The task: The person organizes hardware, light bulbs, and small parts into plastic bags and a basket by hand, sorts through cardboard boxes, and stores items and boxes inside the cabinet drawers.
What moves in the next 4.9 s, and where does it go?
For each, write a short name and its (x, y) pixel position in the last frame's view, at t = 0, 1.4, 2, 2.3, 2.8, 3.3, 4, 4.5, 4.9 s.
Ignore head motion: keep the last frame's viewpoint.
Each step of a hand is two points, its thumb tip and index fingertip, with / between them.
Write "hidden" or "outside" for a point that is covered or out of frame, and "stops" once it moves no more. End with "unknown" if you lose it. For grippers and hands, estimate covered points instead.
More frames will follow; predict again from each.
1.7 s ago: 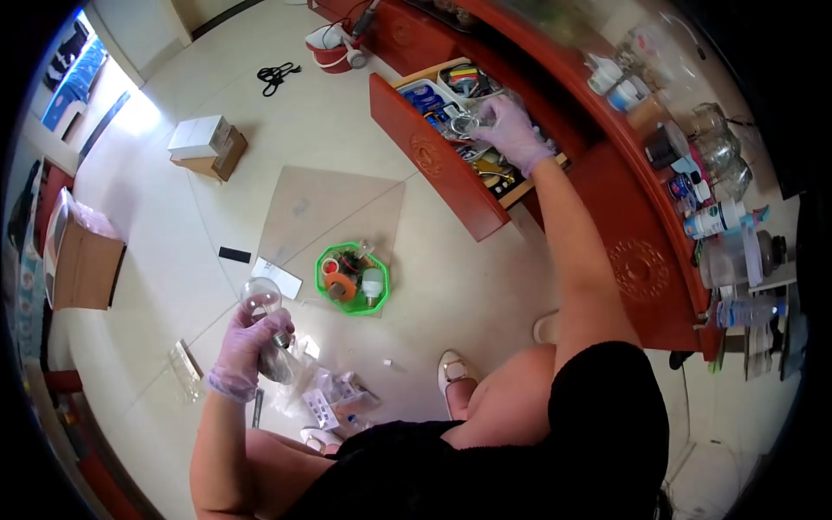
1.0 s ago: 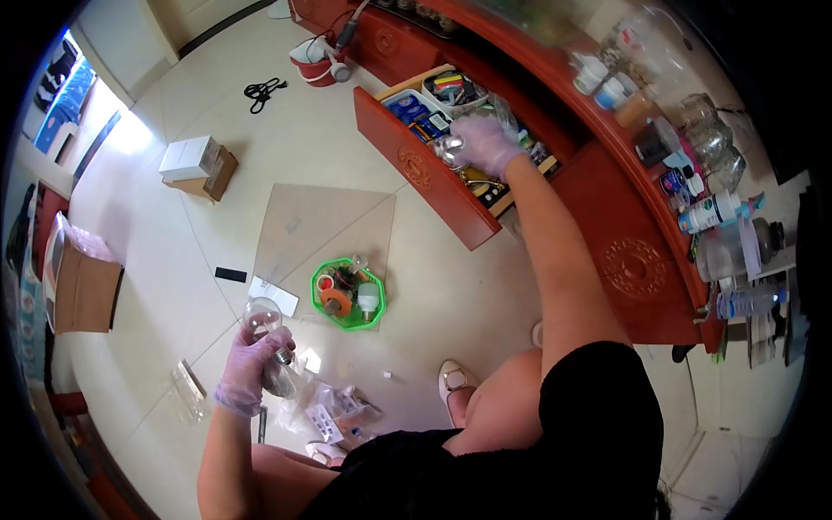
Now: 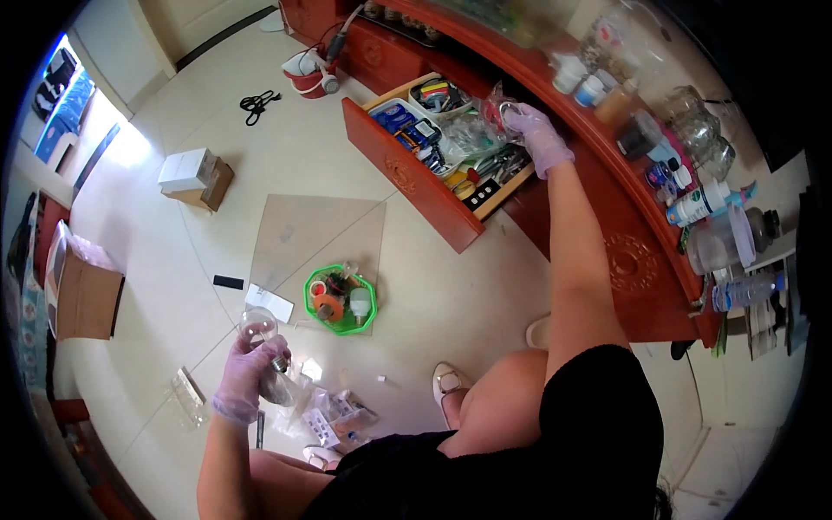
clear light bulbs bunched with a bag of nails: (266, 356) (257, 338) (241, 338) (237, 336) (237, 338) (244, 340) (243, 347) stops
clear bag with metal rings: (501, 114) (282, 320) (267, 328) (263, 324) (264, 326) (273, 331) (274, 336) stops
clear plastic bag of screws: (465, 134) (465, 134) (465, 124) (457, 124) (442, 153) (435, 154) (442, 153) (440, 153) (443, 135)
left hand: (279, 344)/(270, 326) (258, 317)/(280, 306) (235, 324)/(255, 315) (232, 318)/(252, 311) (232, 323)/(245, 307) (245, 328)/(262, 312) (244, 331)/(261, 320) (236, 340)/(254, 327) (241, 337)/(260, 327)
right hand: (505, 110)/(499, 108) (300, 339)/(290, 304) (472, 137)/(475, 133) (474, 106)/(466, 106) (461, 161)/(451, 152) (441, 146)/(440, 149) (465, 144)/(459, 132) (454, 158)/(454, 146) (453, 112)/(456, 113)

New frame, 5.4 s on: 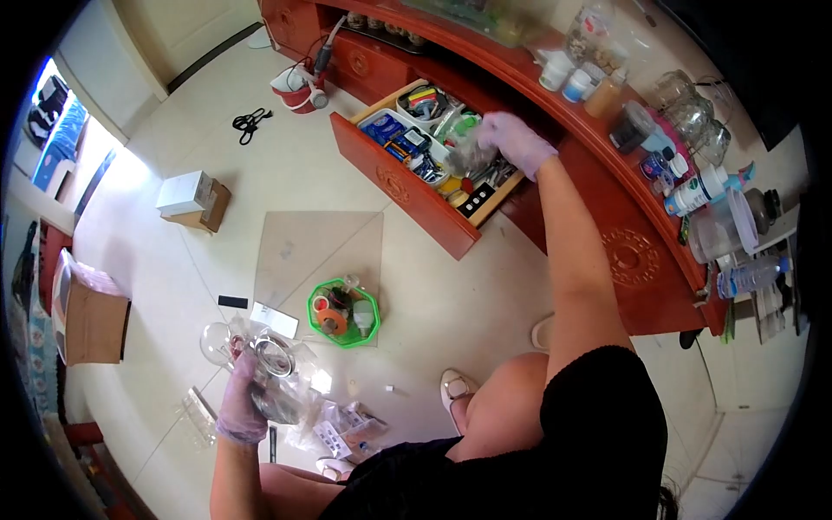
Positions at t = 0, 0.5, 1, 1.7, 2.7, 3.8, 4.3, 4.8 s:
clear light bulbs bunched with a bag of nails: (244, 368) (254, 364) (259, 364) (260, 360) (260, 360) (267, 357) (260, 363) (247, 366)
clear bag with metal rings: (276, 356) (286, 354) (291, 354) (290, 352) (292, 351) (302, 348) (295, 356) (280, 358)
clear plastic bag of screws: (469, 155) (488, 178) (477, 177) (484, 137) (477, 166) (459, 172) stops
left hand: (246, 357)/(263, 344) (256, 353)/(272, 343) (262, 355)/(276, 344) (264, 349)/(278, 338) (263, 351)/(276, 339) (275, 348)/(288, 339) (266, 353)/(277, 341) (255, 353)/(270, 347)
right hand: (480, 142)/(483, 140) (504, 160)/(495, 161) (478, 190)/(475, 162) (486, 139)/(491, 122) (495, 169)/(493, 154) (458, 172)/(461, 167) (468, 140)/(469, 142) (461, 153)/(461, 143)

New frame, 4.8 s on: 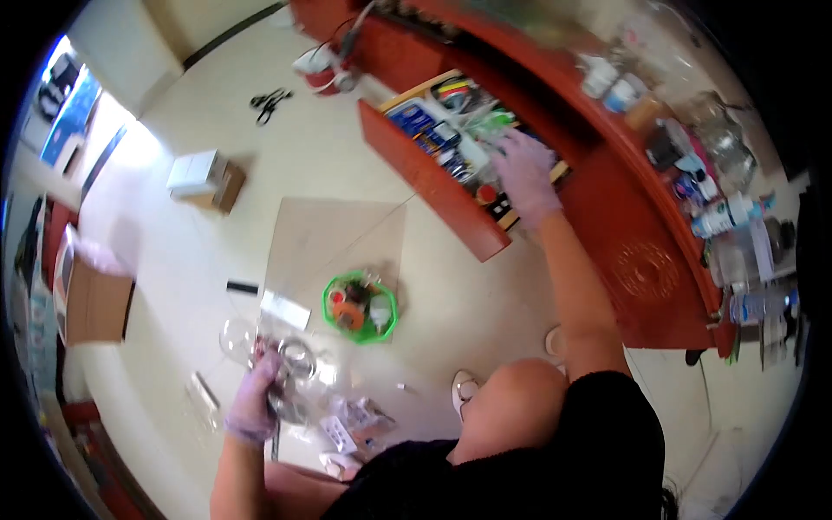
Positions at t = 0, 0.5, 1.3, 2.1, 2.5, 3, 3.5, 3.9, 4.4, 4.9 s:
clear light bulbs bunched with a bag of nails: (261, 367) (239, 383) (236, 404) (238, 380) (244, 379) (249, 382) (246, 383) (242, 384) (261, 390) (262, 383)
clear bag with metal rings: (298, 359) (274, 370) (274, 394) (273, 363) (276, 366) (278, 367) (272, 372) (270, 375) (290, 379) (292, 373)
clear plastic bag of screws: (486, 175) (486, 175) (486, 175) (486, 175) (497, 171) (471, 80) (446, 94) (444, 81) (450, 87) (456, 83)
left hand: (271, 354)/(286, 346) (245, 376)/(261, 357) (249, 401)/(250, 377) (236, 371)/(255, 354) (240, 368)/(261, 352) (245, 361)/(257, 351) (240, 365)/(256, 359) (233, 367)/(247, 358) (262, 370)/(268, 365) (254, 365)/(266, 358)
right hand: (498, 153)/(498, 142) (506, 123)/(505, 117) (441, 119)/(453, 100) (523, 167)/(520, 165) (513, 162)/(511, 160) (489, 57)/(482, 55) (450, 95)/(444, 91) (454, 68)/(454, 49) (445, 98)/(451, 79) (483, 89)/(480, 87)

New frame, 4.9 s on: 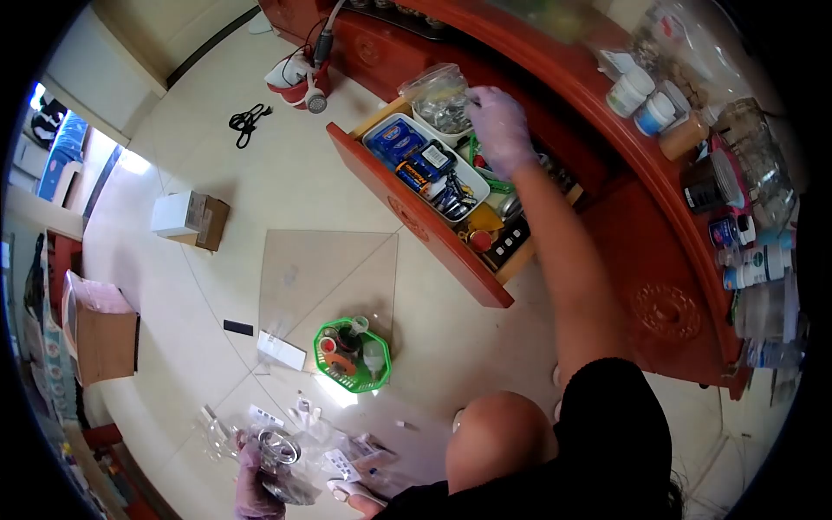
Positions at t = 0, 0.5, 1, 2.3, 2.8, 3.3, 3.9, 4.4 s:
clear plastic bag of screws: (439, 99) (436, 101) (439, 101) (439, 101) (428, 100) (499, 140) (520, 223) (481, 219)
left hand: (243, 448)/(256, 431) (251, 455)/(262, 441) (246, 455)/(254, 436) (243, 471)/(252, 446) (240, 459)/(250, 438) (248, 452)/(259, 432) (256, 463)/(266, 437) (264, 462)/(277, 439)
right hand: (476, 103)/(473, 98) (464, 99)/(466, 100) (385, 163)/(390, 108) (374, 168)/(382, 146) (439, 108)/(448, 102) (515, 136)/(520, 139) (535, 212)/(527, 211) (503, 235)/(497, 217)

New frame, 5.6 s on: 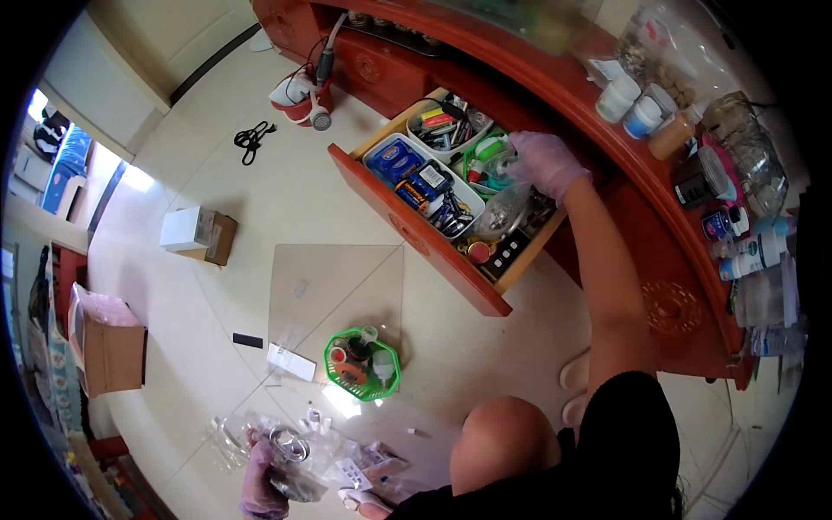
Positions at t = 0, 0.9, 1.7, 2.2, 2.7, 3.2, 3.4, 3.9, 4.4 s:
clear light bulbs bunched with a bag of nails: (261, 455) (263, 466) (265, 475) (278, 466) (271, 478) (267, 478) (265, 475) (266, 469) (267, 465)
clear bag with metal rings: (290, 445) (291, 453) (291, 461) (305, 453) (299, 466) (293, 463) (291, 460) (293, 455) (294, 451)
clear plastic bag of screws: (502, 208) (496, 216) (496, 216) (496, 216) (505, 193) (442, 119) (434, 115) (466, 97) (437, 125)
left hand: (262, 446)/(270, 429) (258, 455)/(266, 441) (265, 467)/(269, 449) (274, 457)/(282, 438) (269, 474)/(277, 448) (261, 471)/(269, 450) (261, 468)/(268, 448) (262, 461)/(272, 443) (261, 457)/(268, 439)
right hand: (513, 161)/(516, 150) (456, 106)/(457, 105) (453, 92)/(454, 90) (540, 157)/(537, 155) (517, 164)/(521, 164) (460, 103)/(460, 102) (438, 124)/(445, 105) (475, 101)/(481, 92) (451, 124)/(457, 122)

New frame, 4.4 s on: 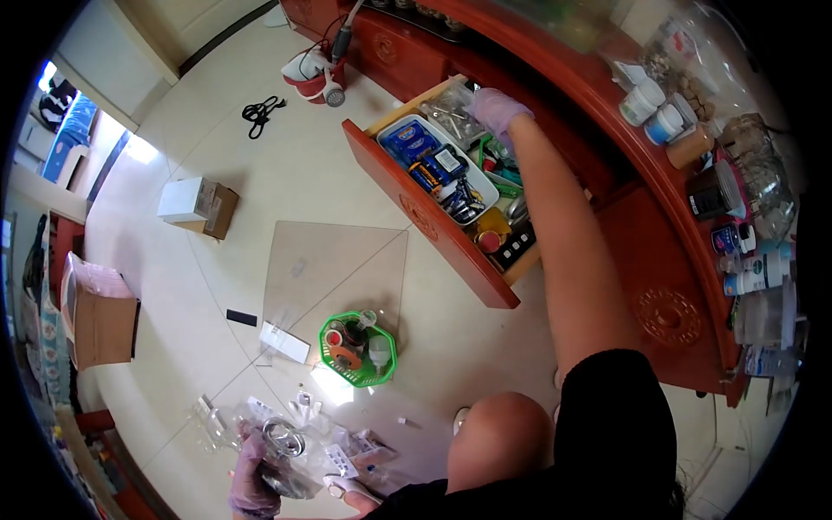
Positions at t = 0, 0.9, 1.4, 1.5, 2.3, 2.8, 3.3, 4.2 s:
right hand: (469, 111)/(474, 110) (455, 106)/(471, 92) (477, 105)/(486, 95) (483, 87)/(485, 68) (464, 97)/(463, 91) (473, 104)/(467, 95) (459, 143)/(466, 100) (464, 104)/(475, 98)

